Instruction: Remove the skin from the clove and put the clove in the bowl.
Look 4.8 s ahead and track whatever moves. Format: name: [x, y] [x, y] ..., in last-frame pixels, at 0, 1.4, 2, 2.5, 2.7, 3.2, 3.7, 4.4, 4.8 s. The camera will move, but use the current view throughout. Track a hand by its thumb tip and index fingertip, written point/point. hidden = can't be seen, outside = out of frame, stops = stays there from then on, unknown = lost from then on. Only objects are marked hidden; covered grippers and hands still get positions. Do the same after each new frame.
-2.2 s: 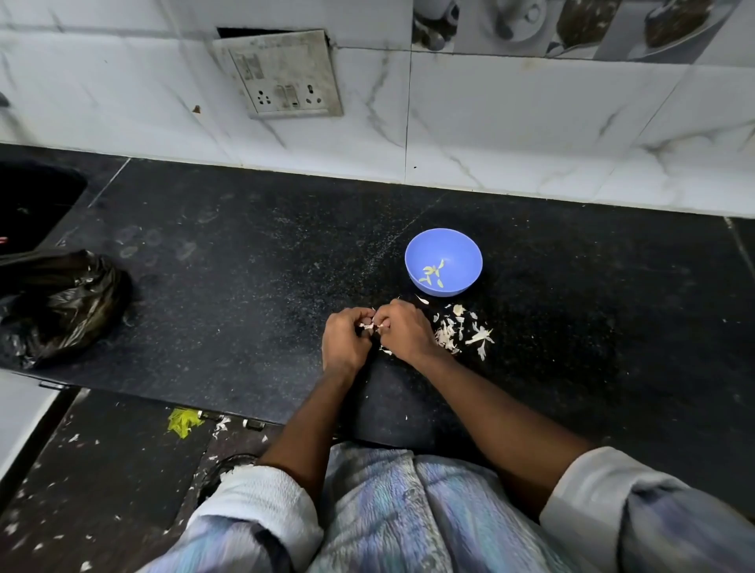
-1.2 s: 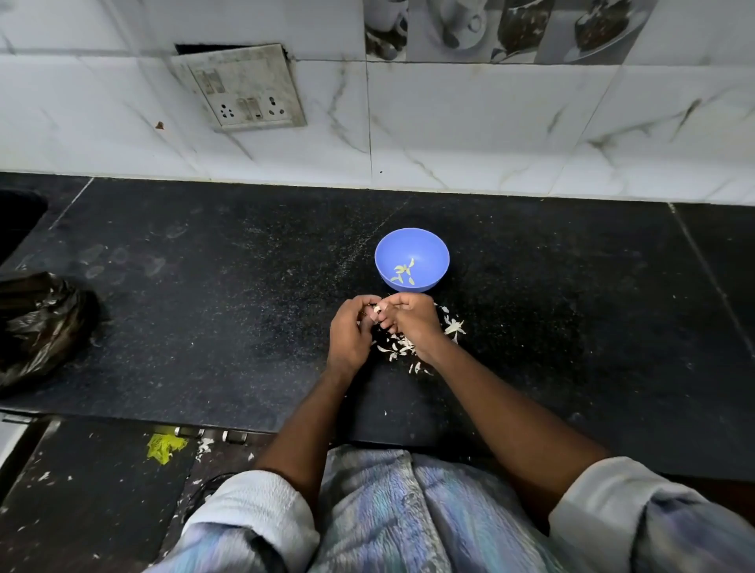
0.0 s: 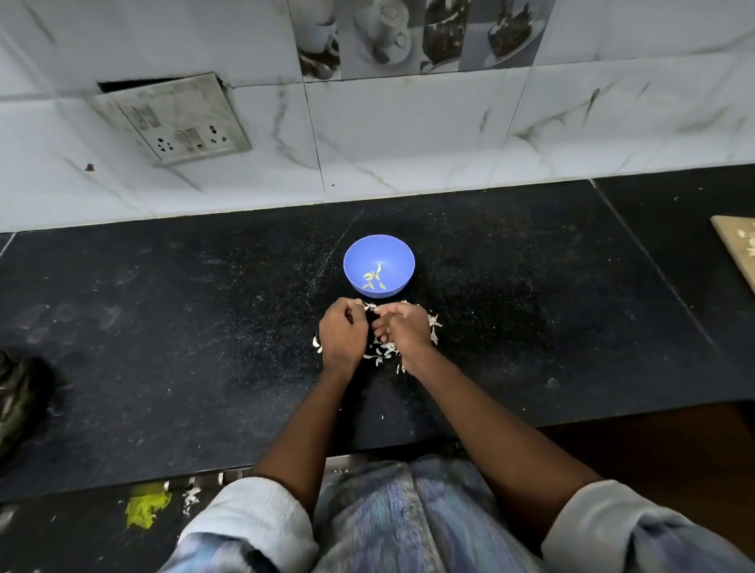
left hand: [354, 306]/[361, 313] [380, 314]/[380, 316] [373, 323]/[379, 317] [373, 314]/[379, 313] [373, 309]/[377, 307] [368, 313]/[373, 311] [369, 320]/[365, 320] [368, 324]/[369, 321] [365, 317]/[368, 316]

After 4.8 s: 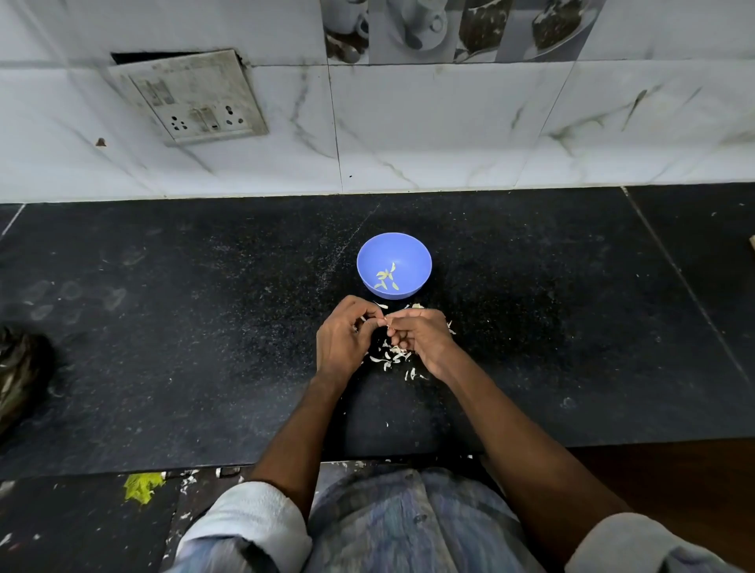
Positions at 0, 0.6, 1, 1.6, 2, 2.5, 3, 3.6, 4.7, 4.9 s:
left hand: [377, 320]/[381, 319] [380, 315]/[386, 315] [382, 319]/[385, 316] [393, 321]/[393, 322] [392, 322]/[394, 323] [389, 317]/[392, 320] [388, 318]/[394, 322] [392, 316]/[390, 312] [389, 322]/[389, 318] [388, 322]/[388, 317]
right hand: [389, 326]/[384, 323] [392, 323]/[388, 323] [394, 325]/[388, 322] [401, 323]/[395, 320] [403, 322]/[396, 316] [405, 323]/[396, 318] [398, 317]/[396, 311] [403, 316]/[401, 308] [400, 320]/[396, 318] [399, 320]/[395, 320]

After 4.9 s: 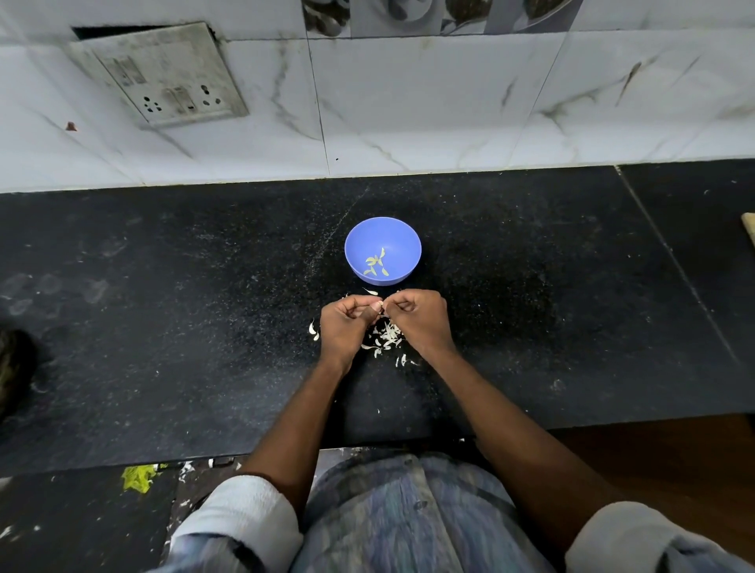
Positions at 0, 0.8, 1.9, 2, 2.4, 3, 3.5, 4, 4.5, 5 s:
right hand: [388, 307]/[384, 307] [385, 309]/[389, 313] [391, 307]/[386, 310] [391, 307]/[387, 309] [393, 310]/[389, 314] stops

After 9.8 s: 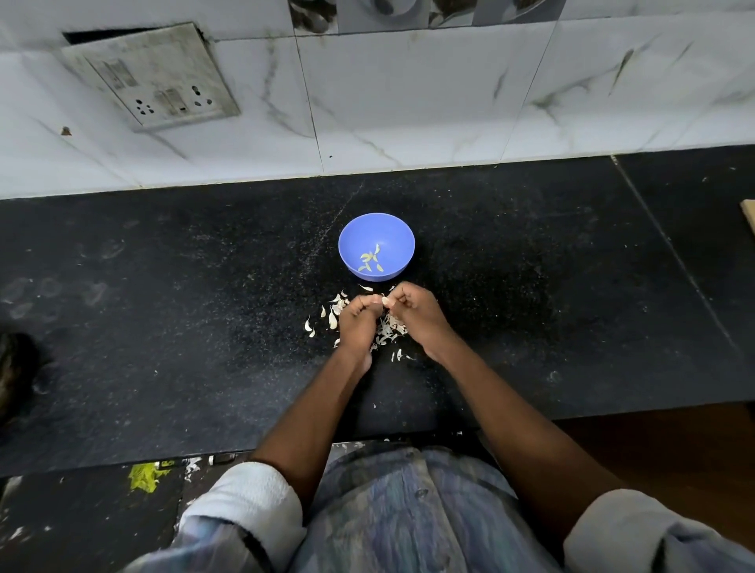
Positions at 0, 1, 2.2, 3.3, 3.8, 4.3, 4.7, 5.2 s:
small garlic clove: [385, 300] [387, 299] [385, 289] [388, 302] [383, 299] [385, 303] [385, 299] [382, 283]
left hand: [378, 306]/[384, 304] [379, 304]/[385, 300] [380, 301]/[385, 294] [386, 305]/[385, 298] [377, 310]/[381, 294] [382, 309]/[384, 287] [378, 304]/[382, 287] [377, 287]/[372, 279]
right hand: [391, 305]/[388, 308] [390, 303]/[388, 309] [392, 298]/[386, 300] [393, 310]/[391, 307] [389, 296]/[391, 304] [390, 303]/[387, 301] [393, 292]/[395, 306] [386, 291]/[390, 283]

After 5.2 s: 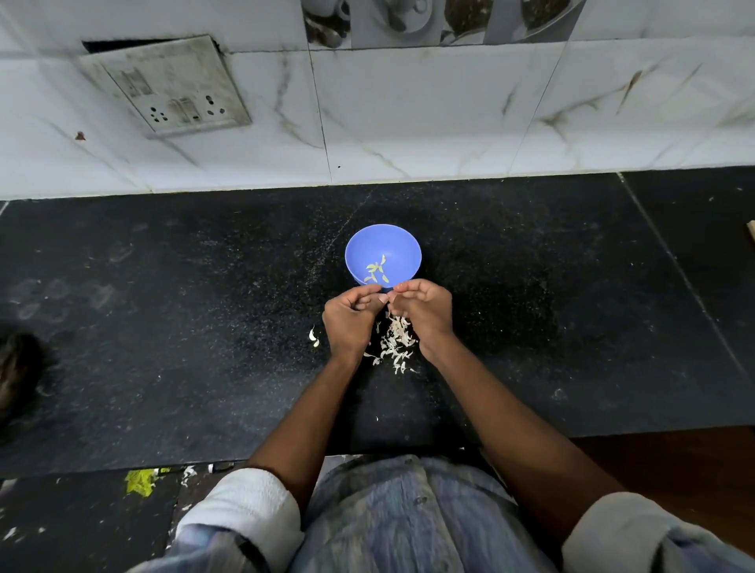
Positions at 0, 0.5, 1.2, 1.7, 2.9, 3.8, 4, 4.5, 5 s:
small garlic clove: [388, 295] [398, 276] [375, 273] stops
small garlic clove: hidden hidden hidden hidden hidden [348, 323] [351, 317] [353, 325] [378, 316]
left hand: [384, 300]/[378, 291] [383, 301]/[375, 315] [298, 360]/[312, 330] [315, 346]/[324, 330] [332, 337]/[338, 329] [310, 342]/[318, 332] [305, 350]/[320, 328] [326, 331]/[331, 311] [368, 323]/[372, 308]
right hand: [392, 304]/[396, 296] [398, 276]/[409, 300] [351, 347]/[342, 341] [350, 341]/[340, 340] [372, 334]/[360, 330] [367, 333]/[353, 327] [370, 330]/[359, 325] [362, 332]/[353, 332] [378, 326]/[379, 321]

